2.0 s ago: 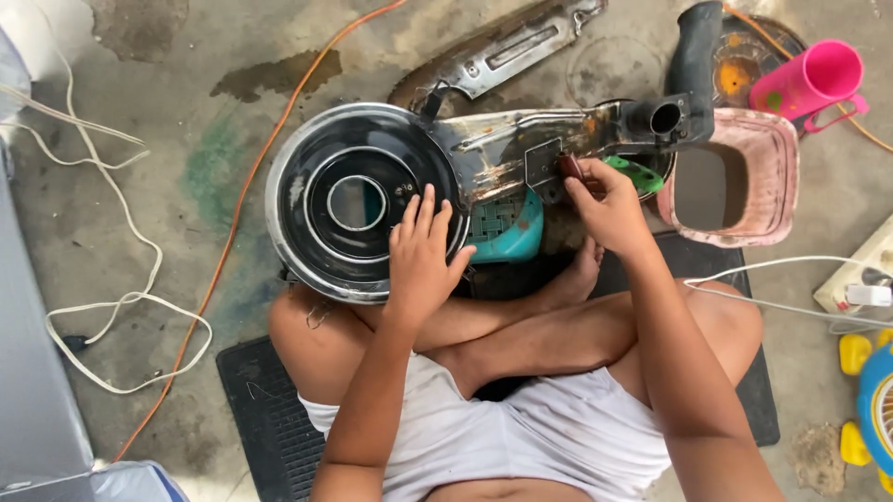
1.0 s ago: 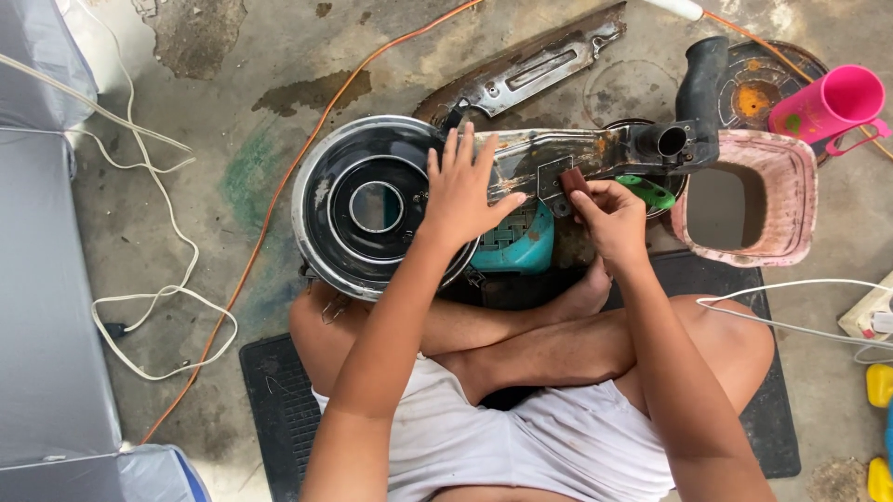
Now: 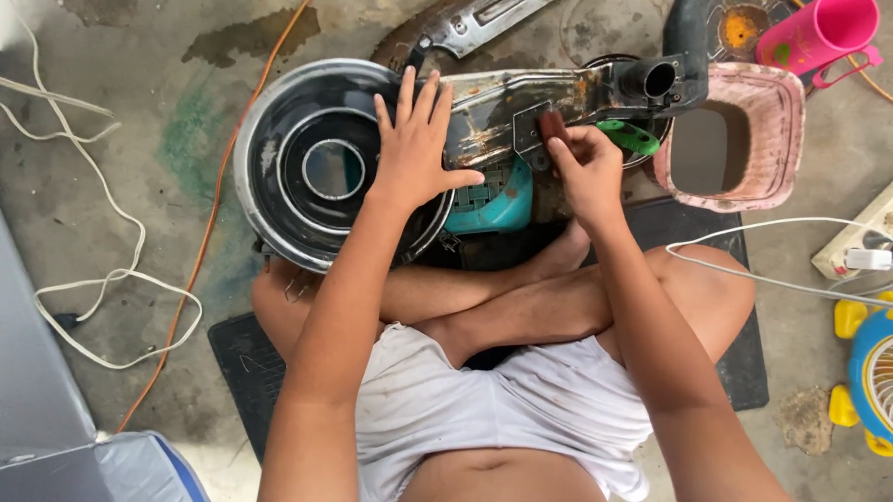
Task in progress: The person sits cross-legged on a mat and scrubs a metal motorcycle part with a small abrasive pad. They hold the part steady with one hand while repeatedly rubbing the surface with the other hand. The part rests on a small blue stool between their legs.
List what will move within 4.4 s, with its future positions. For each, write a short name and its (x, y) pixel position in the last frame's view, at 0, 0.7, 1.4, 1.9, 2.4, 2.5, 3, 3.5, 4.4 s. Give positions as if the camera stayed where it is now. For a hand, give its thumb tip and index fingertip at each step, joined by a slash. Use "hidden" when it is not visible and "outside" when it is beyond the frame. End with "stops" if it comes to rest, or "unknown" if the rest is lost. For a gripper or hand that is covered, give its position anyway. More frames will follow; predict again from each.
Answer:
small reddish-brown abrasive pad: (551, 125) (559, 146) (555, 123) (555, 133) (549, 123) (553, 133) (549, 121) (551, 135) (554, 133)
right hand: (554, 139)/(558, 141) (562, 161)/(566, 164) (554, 134)/(557, 135) (557, 147)/(561, 150) (547, 137)/(555, 133) (550, 147)/(559, 144) (545, 136)/(553, 131) (547, 151)/(556, 145) (550, 151)/(558, 145)

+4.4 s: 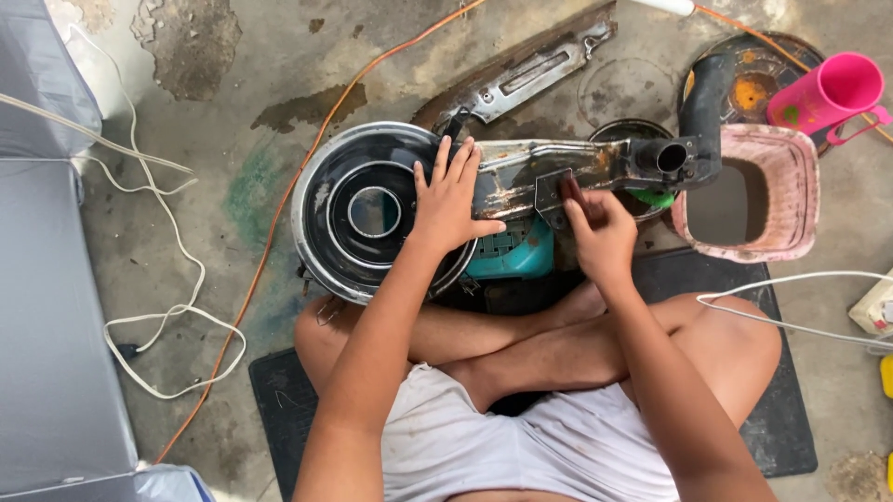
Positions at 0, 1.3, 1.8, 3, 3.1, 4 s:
right hand: (568, 204)/(575, 198) (573, 204)/(577, 206) (576, 187)/(577, 187) (571, 190)/(577, 185) (571, 206)/(581, 199) (572, 190)/(577, 190)

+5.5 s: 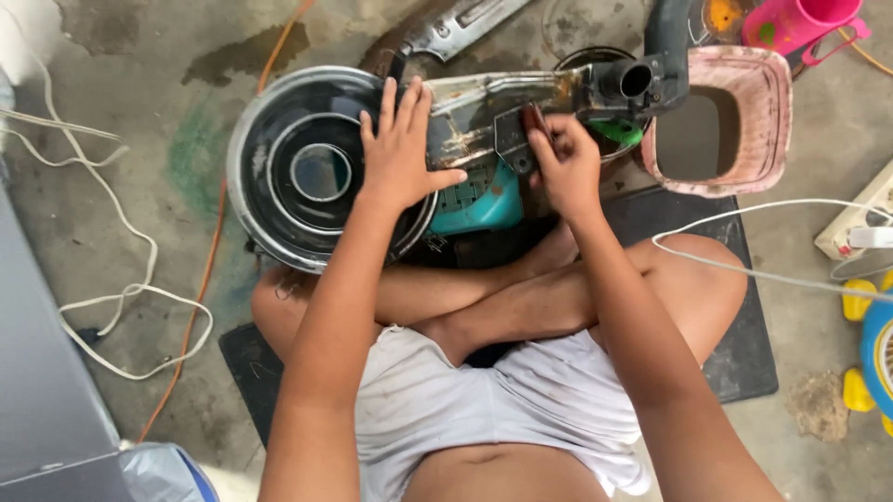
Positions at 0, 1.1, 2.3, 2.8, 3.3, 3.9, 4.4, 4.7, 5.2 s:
small reddish-brown abrasive pad: (533, 119) (525, 121) (529, 128) (525, 120) (508, 127) (504, 133) (490, 139) (484, 142) (498, 138)
right hand: (534, 131)/(538, 133) (529, 135)/(534, 132) (533, 141)/(537, 148) (529, 131)/(532, 136) (515, 133)/(526, 136) (509, 140)/(536, 139) (497, 148)/(509, 140) (492, 150)/(500, 140) (503, 146)/(515, 138)

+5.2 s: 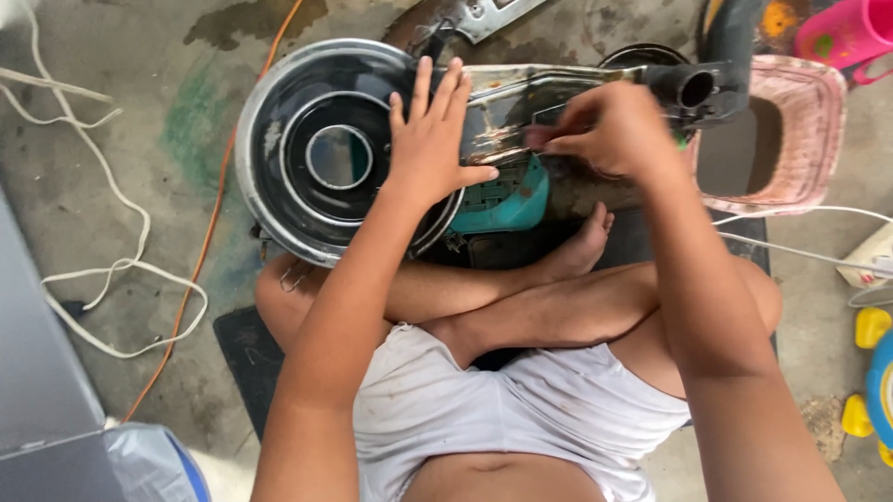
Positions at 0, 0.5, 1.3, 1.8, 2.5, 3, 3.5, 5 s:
small reddish-brown abrasive pad: (540, 137) (551, 129) (516, 141) (549, 119) (530, 112) (542, 101) (524, 135) (521, 140)
right hand: (545, 146)/(559, 139) (559, 137)/(570, 131) (525, 147)/(532, 140) (557, 130)/(566, 118) (534, 126)/(543, 126) (552, 115)/(559, 102) (543, 143)/(541, 133) (541, 134)/(524, 135)

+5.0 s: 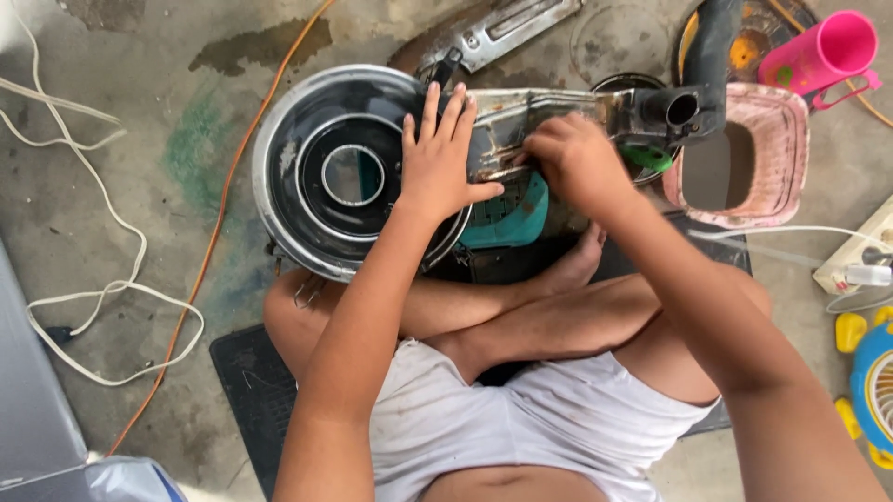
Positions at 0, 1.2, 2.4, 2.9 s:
small reddish-brown abrasive pad: (523, 156) (546, 156) (557, 126) (551, 130)
right hand: (542, 150)/(527, 152) (559, 145)/(547, 149) (587, 132)/(571, 119) (581, 123)/(554, 130)

